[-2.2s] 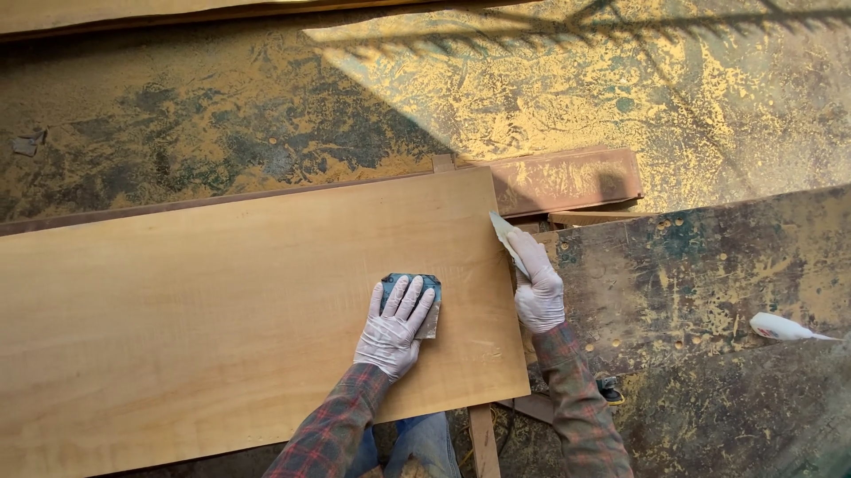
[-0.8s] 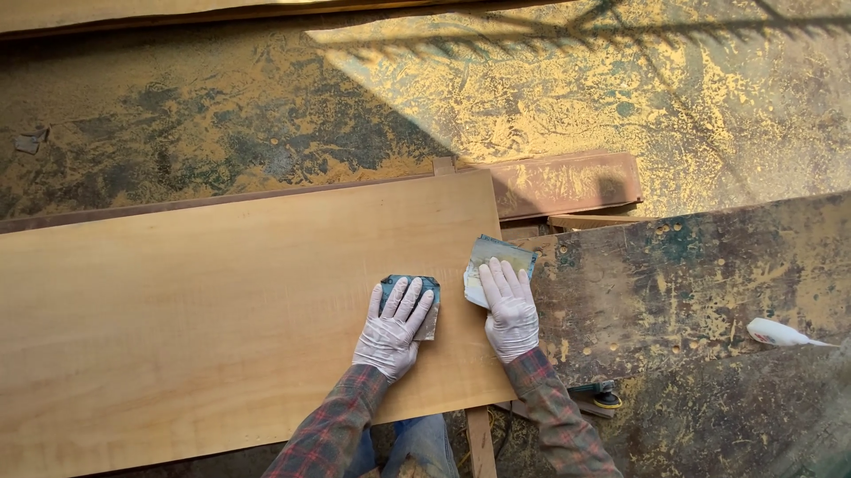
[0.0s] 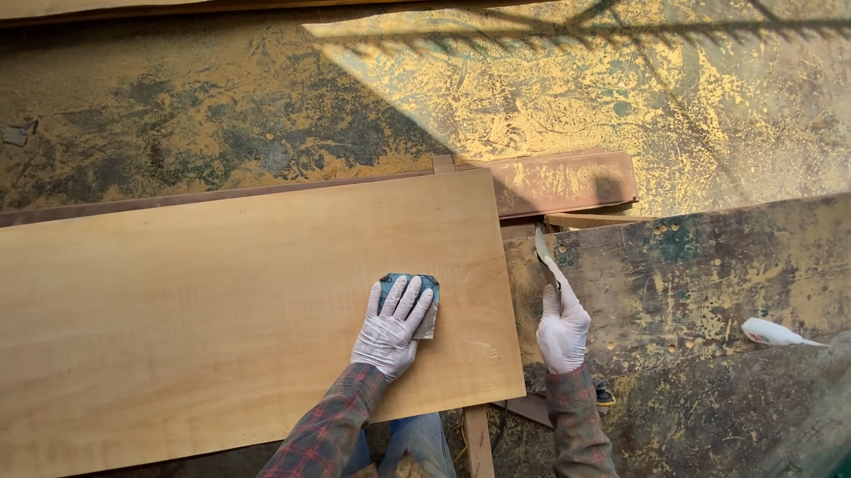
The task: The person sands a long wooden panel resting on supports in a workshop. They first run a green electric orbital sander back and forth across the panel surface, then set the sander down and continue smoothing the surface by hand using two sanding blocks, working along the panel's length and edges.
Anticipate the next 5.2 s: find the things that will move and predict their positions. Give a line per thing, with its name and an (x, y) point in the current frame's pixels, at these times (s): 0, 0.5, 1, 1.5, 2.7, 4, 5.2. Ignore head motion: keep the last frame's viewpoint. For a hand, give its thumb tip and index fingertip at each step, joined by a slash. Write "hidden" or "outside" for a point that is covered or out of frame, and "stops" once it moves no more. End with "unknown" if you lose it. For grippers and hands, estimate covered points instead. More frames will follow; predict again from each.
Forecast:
dark blue worn sanding pad: (411, 303) (412, 303) (409, 302) (410, 302) (411, 297) (410, 293) (418, 283)
pale grey folded sandpaper: (547, 259) (532, 270) (532, 264) (519, 271) (598, 227) (504, 231) (551, 298)
left hand: (415, 332)/(428, 290) (416, 333)/(428, 290) (416, 332)/(428, 291) (416, 332)/(429, 289) (414, 327)/(429, 285) (420, 316)/(426, 277) (426, 309)/(436, 275)
right hand: (545, 287)/(548, 261) (536, 295)/(534, 265) (532, 294)/(532, 260) (517, 297)/(515, 266) (572, 257)/(589, 216) (499, 266)/(495, 227) (566, 292)/(556, 275)

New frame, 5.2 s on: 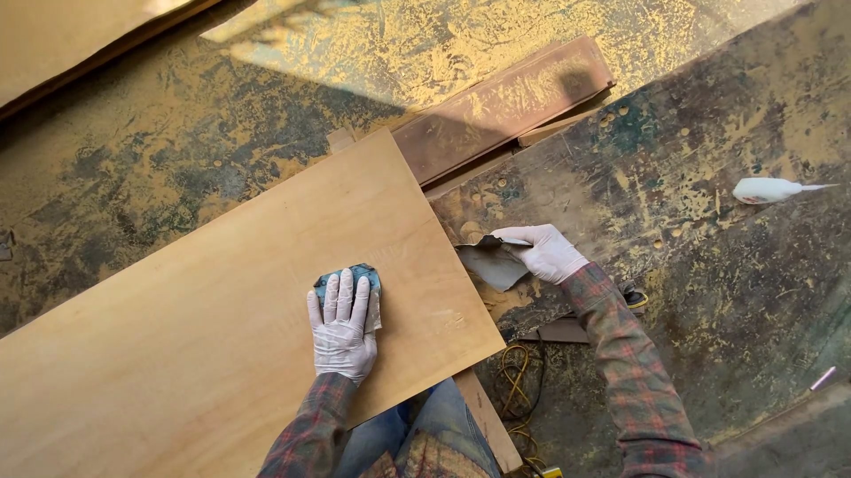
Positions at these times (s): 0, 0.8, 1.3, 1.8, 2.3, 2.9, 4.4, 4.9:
dark blue worn sanding pad: (350, 293) (351, 285) (359, 272) (357, 257) (339, 286) (358, 294) (365, 278) (365, 278)
pale grey folded sandpaper: (495, 262) (516, 297) (519, 285) (507, 262) (517, 260) (453, 191) (436, 225) (414, 227)
left hand: (368, 315)/(365, 280) (371, 304)/(366, 275) (376, 290)/(373, 262) (376, 275)/(372, 248) (359, 301)/(353, 272) (374, 314)/(367, 276) (381, 300)/(370, 260) (379, 300)/(368, 262)
right hand: (508, 251)/(493, 236) (536, 298)/(533, 275) (538, 285)/(530, 264) (522, 251)/(515, 236) (530, 250)/(519, 239) (455, 172)/(445, 168) (449, 247)/(421, 219) (440, 249)/(398, 223)

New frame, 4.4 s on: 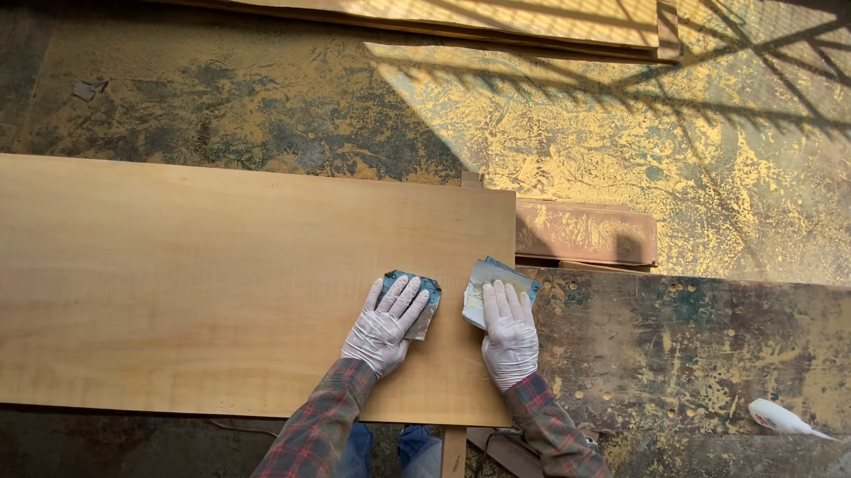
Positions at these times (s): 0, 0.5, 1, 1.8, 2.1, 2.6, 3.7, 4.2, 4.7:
dark blue worn sanding pad: (410, 303) (409, 303) (407, 301) (399, 314) (393, 312) (397, 311) (404, 309) stops
pale grey folded sandpaper: (499, 293) (481, 284) (476, 291) (484, 285) (465, 278) (465, 296) (542, 288) (539, 291) (544, 271)
left hand: (410, 330)/(424, 291) (408, 329)/(422, 291) (409, 330)/(423, 291) (395, 339)/(410, 299) (392, 338)/(405, 298) (398, 339)/(408, 297) (403, 339)/(415, 297) stops
right hand: (498, 318)/(491, 281) (491, 315)/(472, 274) (489, 324)/(467, 283) (483, 312)/(472, 277) (463, 308)/(454, 273) (464, 315)/(466, 281) (544, 311)/(528, 278) (538, 322)/(528, 282) (539, 300)/(528, 262)

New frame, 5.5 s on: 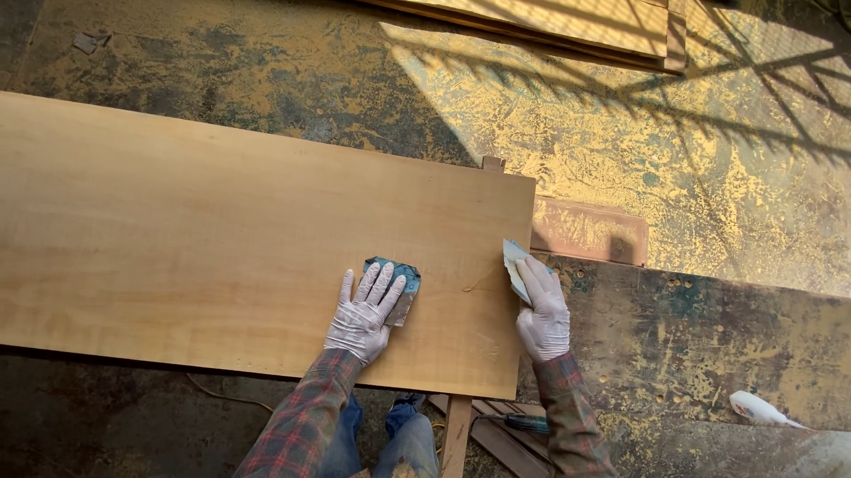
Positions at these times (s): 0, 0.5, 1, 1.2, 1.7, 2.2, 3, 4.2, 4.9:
pale grey folded sandpaper: (523, 271) (520, 298) (526, 308) (488, 305) (512, 318) (486, 317) (538, 279) (543, 316) (533, 337)
right hand: (529, 304)/(515, 262) (528, 334)/(512, 293) (529, 341)/(517, 300) (492, 336)/(474, 296) (508, 352)/(500, 306) (482, 346)/(475, 306) (539, 311)/(532, 270) (548, 346)/(550, 310) (526, 364)/(521, 326)

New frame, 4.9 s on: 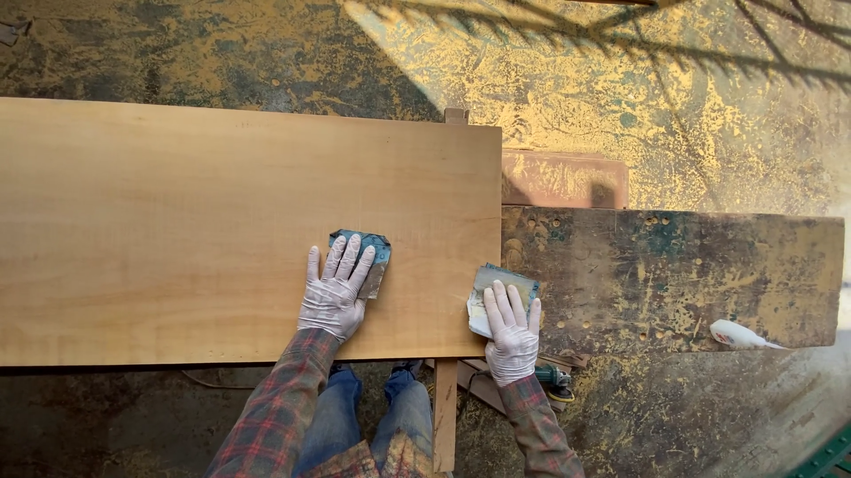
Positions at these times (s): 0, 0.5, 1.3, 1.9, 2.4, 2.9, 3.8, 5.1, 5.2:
dark blue worn sanding pad: (359, 262) (357, 263) (357, 262) (356, 262) (356, 266) (346, 261) (353, 244) (259, 259) (262, 260)
pale grey folded sandpaper: (501, 300) (511, 288) (503, 255) (506, 244) (448, 272) (391, 229) (395, 290) (513, 230) (534, 239)
left hand: (364, 288)/(369, 247) (365, 287)/(369, 250) (363, 287)/(368, 249) (361, 286)/(365, 248) (364, 286)/(366, 250) (354, 287)/(359, 247) (362, 266)/(366, 229) (265, 283)/(277, 248) (267, 284)/(278, 251)
right hand: (498, 328)/(488, 291) (517, 308)/(513, 277) (497, 283)/(491, 247) (504, 276)/(494, 238) (460, 301)/(436, 261) (407, 261)/(383, 220) (405, 315)/(403, 273) (488, 246)/(505, 217) (508, 241)/(530, 220)

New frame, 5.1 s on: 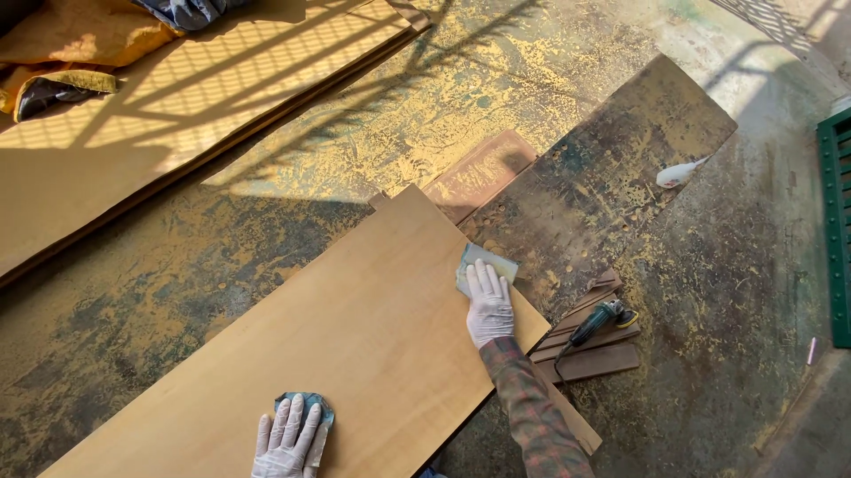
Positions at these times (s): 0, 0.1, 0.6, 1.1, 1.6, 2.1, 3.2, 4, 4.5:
dark blue worn sanding pad: (306, 425) (309, 424) (306, 425) (310, 421) (309, 423) (305, 423) (476, 282) (389, 369) (387, 374)
pale grey folded sandpaper: (485, 271) (506, 266) (491, 255) (472, 222) (451, 203) (454, 225) (508, 334) (472, 364) (488, 342)
left hand: (321, 441)/(314, 407) (324, 440)/(316, 408) (318, 442)/(316, 411) (321, 448)/(315, 408) (319, 450)/(314, 409) (315, 447)/(315, 409) (482, 306)/(485, 276) (390, 394)/(402, 360) (389, 400)/(399, 365)
right hand: (475, 295)/(472, 266) (488, 281)/(494, 254) (476, 270)/(482, 243) (443, 245)/(444, 218) (431, 224)/(427, 203) (432, 251)/(428, 226) (487, 361)/(496, 328) (454, 396)/(460, 357) (475, 359)/(476, 327)

